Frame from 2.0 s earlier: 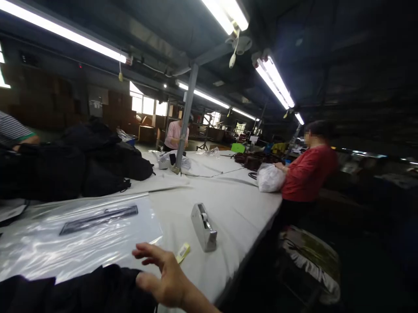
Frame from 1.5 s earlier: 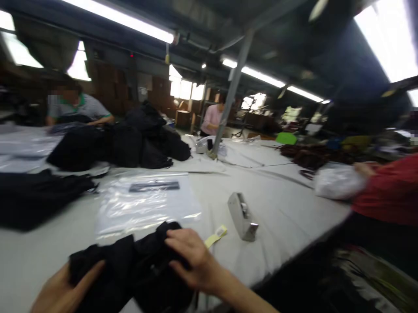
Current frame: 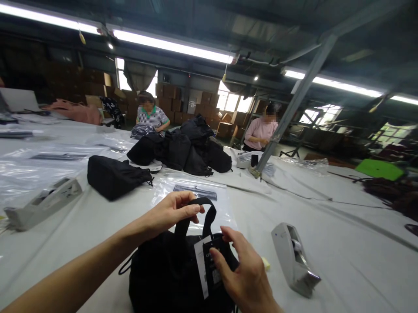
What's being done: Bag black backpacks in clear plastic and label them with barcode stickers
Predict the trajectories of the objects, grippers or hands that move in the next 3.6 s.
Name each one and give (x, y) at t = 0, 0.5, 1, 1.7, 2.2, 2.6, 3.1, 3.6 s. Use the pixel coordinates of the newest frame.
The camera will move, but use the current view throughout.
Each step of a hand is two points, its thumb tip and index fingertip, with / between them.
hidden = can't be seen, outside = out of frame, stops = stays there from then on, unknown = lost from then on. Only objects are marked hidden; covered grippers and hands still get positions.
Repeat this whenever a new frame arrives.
black drawstring backpack: (176, 274) (178, 265) (187, 242) (182, 237) (181, 245) (180, 249) (179, 242) (177, 239)
left hand: (203, 208)/(199, 210) (198, 198)/(196, 196) (195, 189)/(194, 195) (197, 204)/(195, 210) (189, 206)/(189, 208) (183, 231)/(186, 233) (184, 215)/(184, 220) (184, 208)/(183, 213)
right hand: (216, 250)/(221, 227) (220, 248)/(206, 251) (222, 191)/(216, 197) (215, 193)/(211, 195) (198, 219)/(198, 226) (199, 231)/(195, 229) (201, 223)/(198, 227) (186, 224)/(183, 220)

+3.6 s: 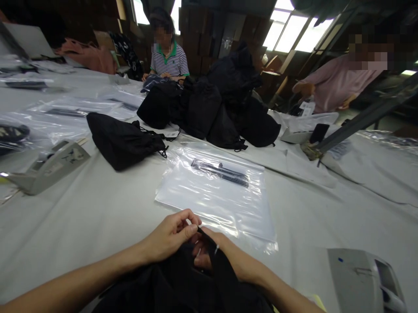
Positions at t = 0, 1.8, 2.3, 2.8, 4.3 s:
black drawstring backpack: (180, 289) (206, 284) (197, 287) (189, 289) (190, 297)
left hand: (198, 224)/(196, 228) (157, 268)/(152, 260) unknown
right hand: (198, 256)/(195, 242) (219, 274)/(215, 271) unknown

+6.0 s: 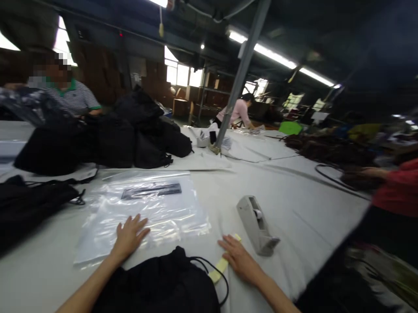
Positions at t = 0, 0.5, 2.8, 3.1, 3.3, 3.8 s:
yellow barcode sticker strip: (223, 261) (233, 211) stops
right hand: (222, 255)/(216, 242) (183, 219)/(183, 217) unknown

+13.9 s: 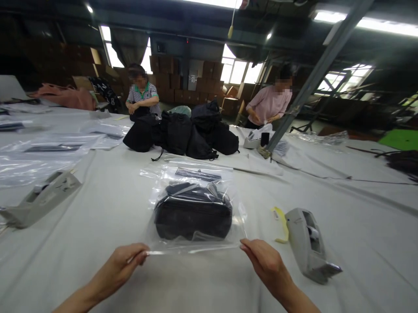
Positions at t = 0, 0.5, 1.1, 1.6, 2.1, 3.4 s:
clear plastic bag: (195, 217) (198, 209) stops
left hand: (146, 252)/(148, 259) (163, 197)/(169, 199) (184, 203)/(187, 190) (202, 203)/(204, 200) (199, 202)/(202, 201) (196, 202)/(199, 197)
right hand: (244, 248)/(240, 244) (240, 206)/(237, 210) (236, 208)/(232, 208) (255, 232)/(248, 238) (267, 223)/(262, 220) (238, 211)/(239, 221)

